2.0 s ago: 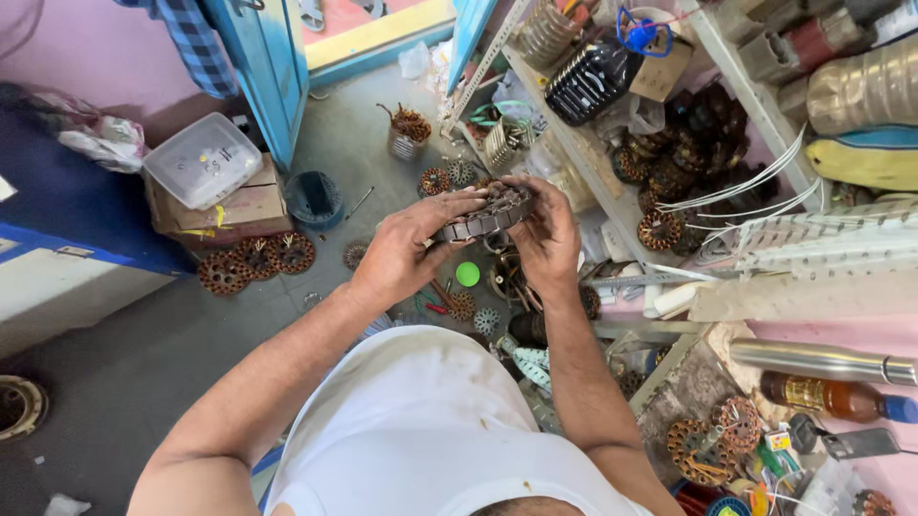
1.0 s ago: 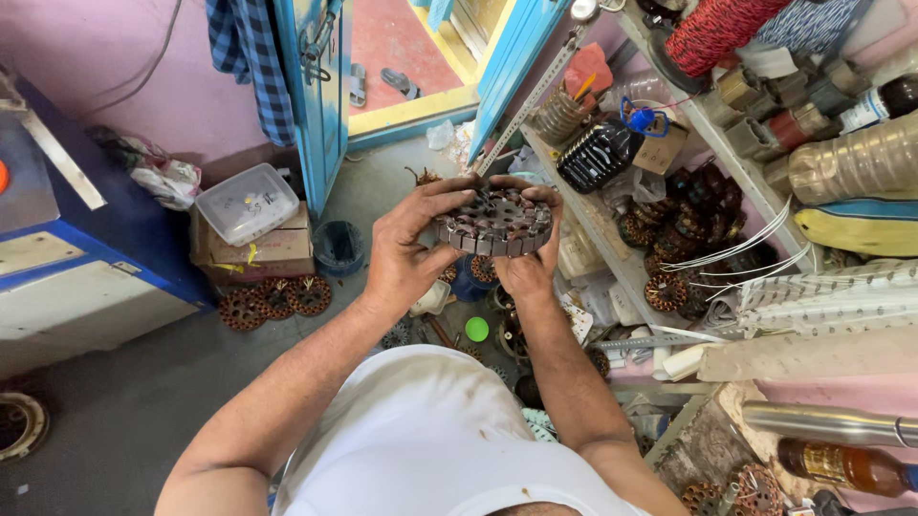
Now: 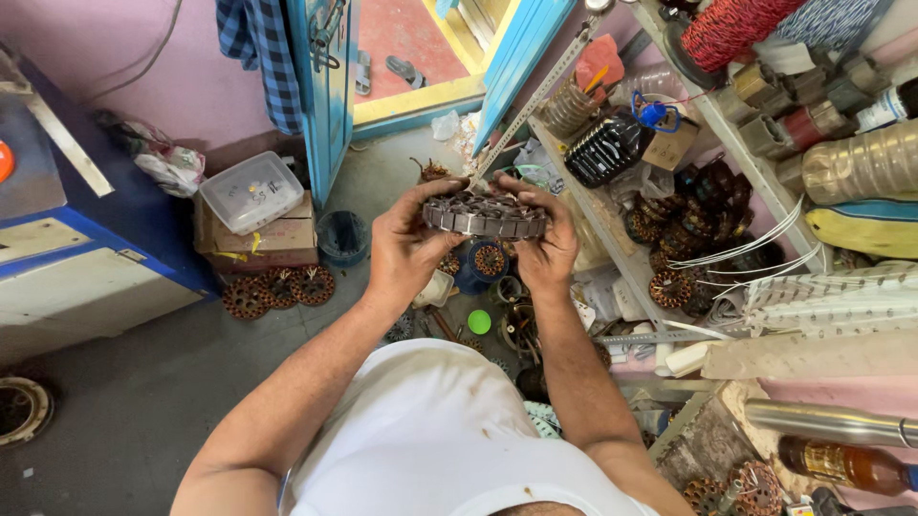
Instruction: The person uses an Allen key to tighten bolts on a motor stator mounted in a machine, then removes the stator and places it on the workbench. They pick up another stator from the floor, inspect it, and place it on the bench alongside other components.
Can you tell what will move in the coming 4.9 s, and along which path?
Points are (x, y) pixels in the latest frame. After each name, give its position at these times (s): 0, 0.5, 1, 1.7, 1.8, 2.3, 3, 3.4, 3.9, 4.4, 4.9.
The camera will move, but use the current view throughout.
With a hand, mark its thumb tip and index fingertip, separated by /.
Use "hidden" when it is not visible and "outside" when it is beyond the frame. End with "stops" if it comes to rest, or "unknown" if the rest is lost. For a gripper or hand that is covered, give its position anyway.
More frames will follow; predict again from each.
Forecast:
dark round slotted stator core: (485, 215) (468, 210) (472, 204) (481, 210) (480, 212) (477, 212) (572, 304) (696, 420) (725, 421) (730, 423) hidden
left hand: (470, 233)/(455, 184) (443, 229)/(440, 181) (450, 228)/(441, 169) (453, 229)/(427, 171) (452, 229)/(433, 174) (452, 230)/(444, 186) (527, 300)/(529, 270) (544, 326)/(545, 305) (524, 326)/(517, 308) (526, 319)/(516, 305) (574, 314)/(563, 266)
right hand: (509, 229)/(525, 197) (485, 225)/(497, 196) (489, 218)/(503, 187) (499, 224)/(517, 195) (498, 225)/(517, 196) (489, 231)/(491, 192) (558, 332)/(582, 312) (670, 418)/(694, 418) (673, 420)/(713, 426) (651, 381)/(684, 385) (548, 278)/(500, 252)

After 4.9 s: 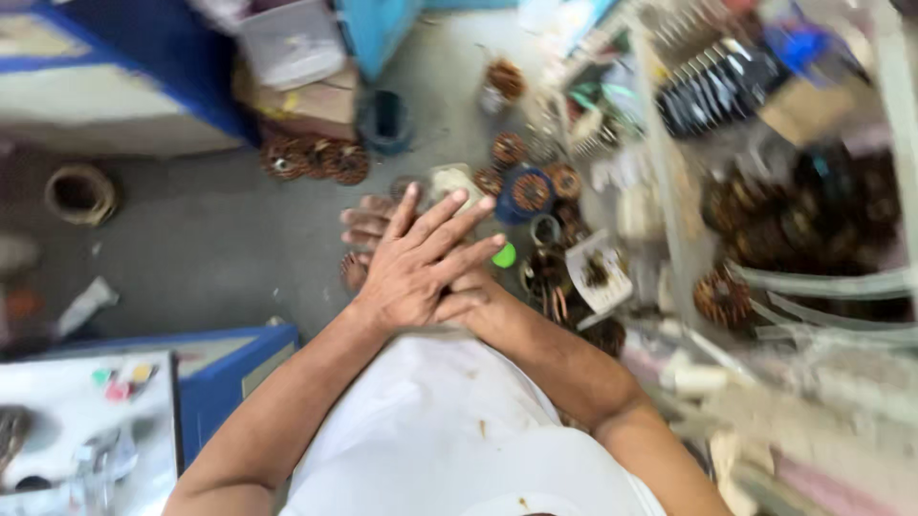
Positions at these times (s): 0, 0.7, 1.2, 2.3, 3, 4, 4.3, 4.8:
left hand: (488, 301)/(499, 233) (15, 280)/(98, 244) outside outside outside outside outside outside
right hand: (489, 242)/(431, 188) (50, 319)/outside outside outside outside outside outside outside

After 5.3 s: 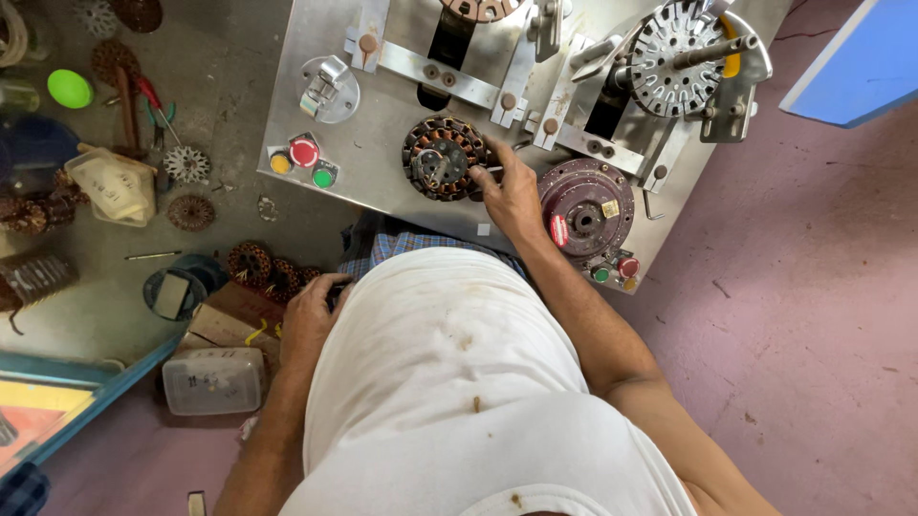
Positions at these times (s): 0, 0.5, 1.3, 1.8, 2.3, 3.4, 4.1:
left hand: (352, 285)/(344, 276) (275, 220)/(270, 210) (292, 176)/(281, 162) (334, 186)/(344, 164) (358, 198)/(344, 194) (339, 195)/(314, 204) (156, 251)/(150, 253)
right hand: (471, 171)/(486, 135) (442, 167)/(457, 143) (534, 196)/(539, 191) (681, 191)/(684, 187) (702, 173)/(689, 180) (607, 184)/(617, 178) (212, 176)/(216, 160)

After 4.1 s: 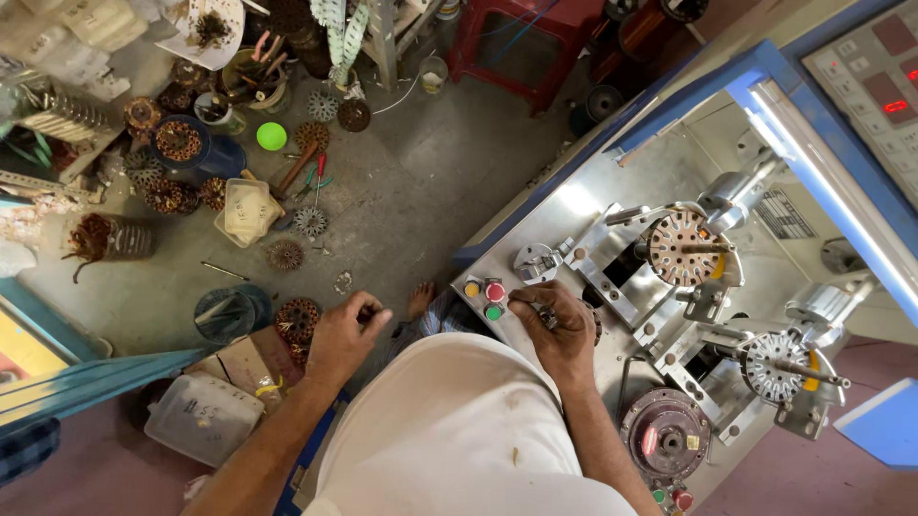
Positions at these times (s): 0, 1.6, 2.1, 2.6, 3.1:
left hand: (390, 314)/(376, 311) (241, 454)/(230, 458) (200, 480)/(192, 496) unknown
right hand: (513, 305)/(519, 297) (315, 353)/(312, 337) (251, 320)/(235, 300) (233, 318)/(210, 299) (240, 318)/(247, 291)

